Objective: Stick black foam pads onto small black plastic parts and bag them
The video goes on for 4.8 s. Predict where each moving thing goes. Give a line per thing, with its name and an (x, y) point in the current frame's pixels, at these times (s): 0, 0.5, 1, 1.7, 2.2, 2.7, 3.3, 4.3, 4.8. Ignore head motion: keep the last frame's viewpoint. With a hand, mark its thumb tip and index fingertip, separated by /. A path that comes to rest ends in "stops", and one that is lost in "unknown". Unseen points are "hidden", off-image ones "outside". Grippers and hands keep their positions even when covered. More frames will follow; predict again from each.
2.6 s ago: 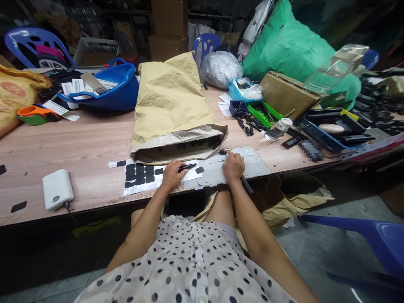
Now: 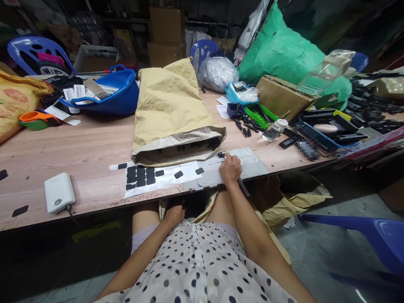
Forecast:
small hammer-like tool with dark head: (227, 157) (227, 157) (227, 157) (226, 158) (195, 172) (199, 169) (222, 159) (226, 154) (225, 154)
small black plastic part: hidden hidden hidden (187, 170) (186, 171) (185, 170) (186, 171) (195, 207) hidden
left hand: (185, 207)/(186, 206) (190, 156)/(188, 159) (184, 155)/(183, 158) (188, 172)/(188, 169) (188, 173)/(189, 171) (187, 173)/(189, 170) (187, 174)/(188, 169) (193, 209)/(195, 209) (191, 160)/(190, 159)
right hand: (226, 160)/(224, 156) (226, 161)/(224, 156) (225, 161)/(224, 157) (227, 160)/(224, 156) (195, 171)/(189, 166) (199, 170)/(193, 164) (223, 163)/(219, 157) (225, 158)/(223, 154) (224, 159)/(222, 154)

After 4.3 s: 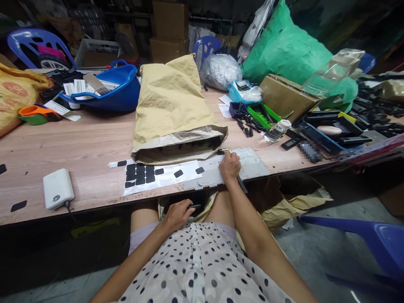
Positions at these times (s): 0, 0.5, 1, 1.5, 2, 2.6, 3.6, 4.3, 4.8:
small hammer-like tool with dark head: (227, 154) (226, 153) (225, 154) (225, 155) (199, 168) (199, 168) (227, 156) stops
small black plastic part: hidden hidden hidden (186, 168) (185, 169) (187, 168) (188, 167) (186, 202) hidden
left hand: (192, 208)/(194, 208) (192, 159)/(190, 158) (182, 151)/(181, 153) (186, 170)/(186, 167) (187, 171)/(187, 168) (187, 170)/(188, 168) (186, 166)/(187, 169) (188, 206)/(188, 210) (171, 153)/(170, 153)
right hand: (226, 157)/(224, 153) (224, 158)/(223, 154) (224, 158)/(222, 154) (226, 157)/(225, 153) (199, 169)/(194, 163) (199, 169)/(193, 163) (226, 159)/(223, 155) stops

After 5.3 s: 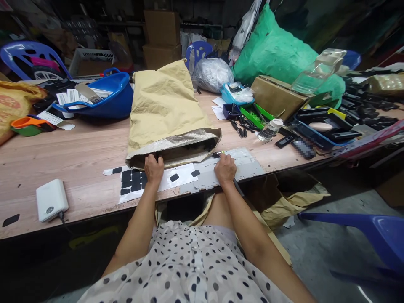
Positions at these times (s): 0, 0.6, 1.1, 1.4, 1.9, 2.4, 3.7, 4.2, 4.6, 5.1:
small hammer-like tool with dark head: (222, 157) (223, 157) (196, 172) (193, 175) (201, 172) (222, 157) (222, 158) (223, 157) (221, 157) (194, 173)
left hand: (163, 158)/(161, 157) (184, 175)/(185, 171) stops
right hand: (221, 160)/(220, 156) (225, 163)/(223, 157) (198, 175)/(192, 166) (195, 178)/(189, 170) (203, 175)/(197, 167) (224, 162)/(221, 156) (222, 164)/(221, 157) (223, 164)/(222, 157) (224, 162)/(222, 157) (198, 177)/(191, 168)

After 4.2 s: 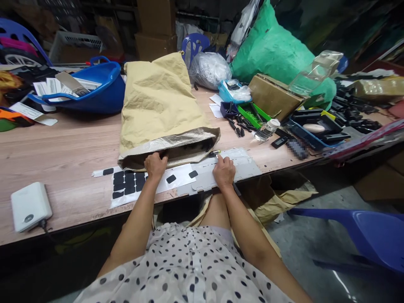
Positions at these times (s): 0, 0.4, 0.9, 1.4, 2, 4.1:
small hammer-like tool with dark head: (218, 157) (217, 157) (191, 174) (193, 172) (217, 160) (219, 156)
left hand: (168, 158)/(166, 158) (181, 175)/(182, 172) (180, 175)/(181, 173) (179, 174)/(181, 172) (180, 174)/(182, 170) (158, 156)/(154, 159)
right hand: (219, 163)/(217, 156) (219, 161)/(218, 156) (194, 177)/(187, 167) (194, 177)/(187, 166) (218, 165)/(214, 158) (219, 163)/(218, 155)

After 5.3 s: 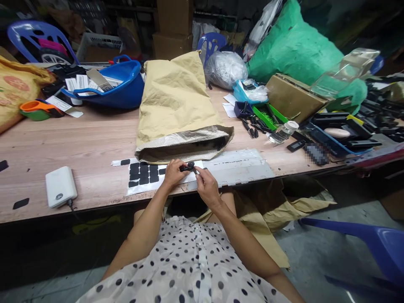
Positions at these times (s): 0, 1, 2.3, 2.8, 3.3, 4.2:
small hammer-like tool with dark head: (196, 172) (223, 163) (225, 159) stops
left hand: (188, 171)/(187, 169) (188, 171)/(188, 168) (185, 214)/(187, 213) unknown
right hand: (198, 175)/(192, 167) (224, 168)/(220, 160) (226, 165)/(223, 158) stops

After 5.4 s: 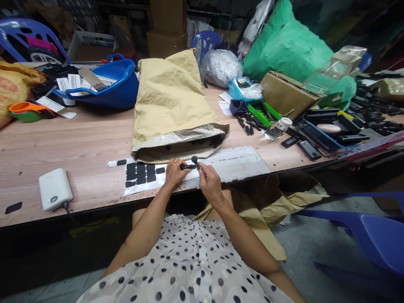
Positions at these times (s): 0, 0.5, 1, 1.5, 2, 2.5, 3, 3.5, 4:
small hammer-like tool with dark head: (199, 167) (220, 160) (225, 153) (225, 153) (225, 154) (224, 154) (224, 154) (210, 166) (194, 171)
small black plastic part: (187, 167) (189, 167) (187, 165) (191, 203) hidden hidden hidden hidden hidden
left hand: (188, 169)/(187, 168) (187, 169)/(186, 168) (187, 168)/(185, 168) (188, 205)/(189, 207) (178, 158)/(176, 158) (167, 155)/(164, 156) (185, 169)/(184, 167) (186, 169)/(187, 166) (187, 168)/(188, 167)
right hand: (201, 171)/(194, 164) (222, 165)/(217, 158) (226, 159)/(223, 153) (224, 158)/(224, 153) (225, 159)/(224, 153) (225, 159)/(224, 153) (224, 158)/(224, 153) (210, 168)/(206, 161) (197, 173)/(191, 166)

